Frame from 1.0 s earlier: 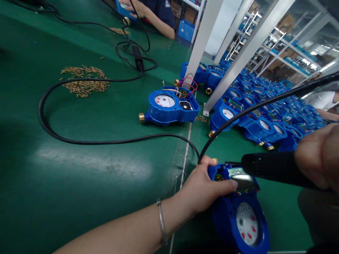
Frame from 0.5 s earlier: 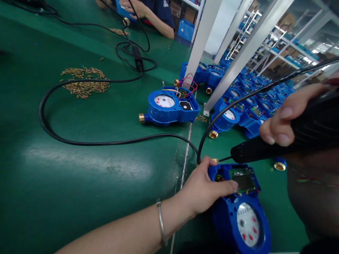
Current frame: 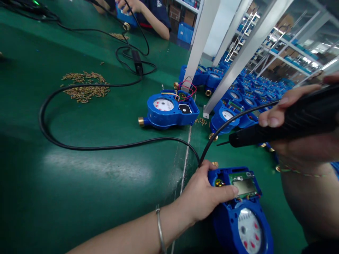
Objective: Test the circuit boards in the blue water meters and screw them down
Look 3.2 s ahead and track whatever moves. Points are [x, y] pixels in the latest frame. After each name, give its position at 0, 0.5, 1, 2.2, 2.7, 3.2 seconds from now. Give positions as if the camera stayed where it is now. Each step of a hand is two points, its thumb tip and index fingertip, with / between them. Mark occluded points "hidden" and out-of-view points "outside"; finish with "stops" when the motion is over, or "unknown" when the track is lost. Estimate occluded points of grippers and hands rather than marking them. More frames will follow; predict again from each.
black electric screwdriver: [297, 119] [257, 98] [239, 98] outside outside outside
left hand: [241, 192]/[220, 173] [238, 193]/[218, 176] [238, 193]/[216, 177] [236, 188]/[218, 157] [226, 169]/[214, 152] [227, 171]/[217, 155]
right hand: outside/[335, 85] [247, 95]/[254, 88] [230, 94]/[236, 89] outside outside outside/[333, 75]

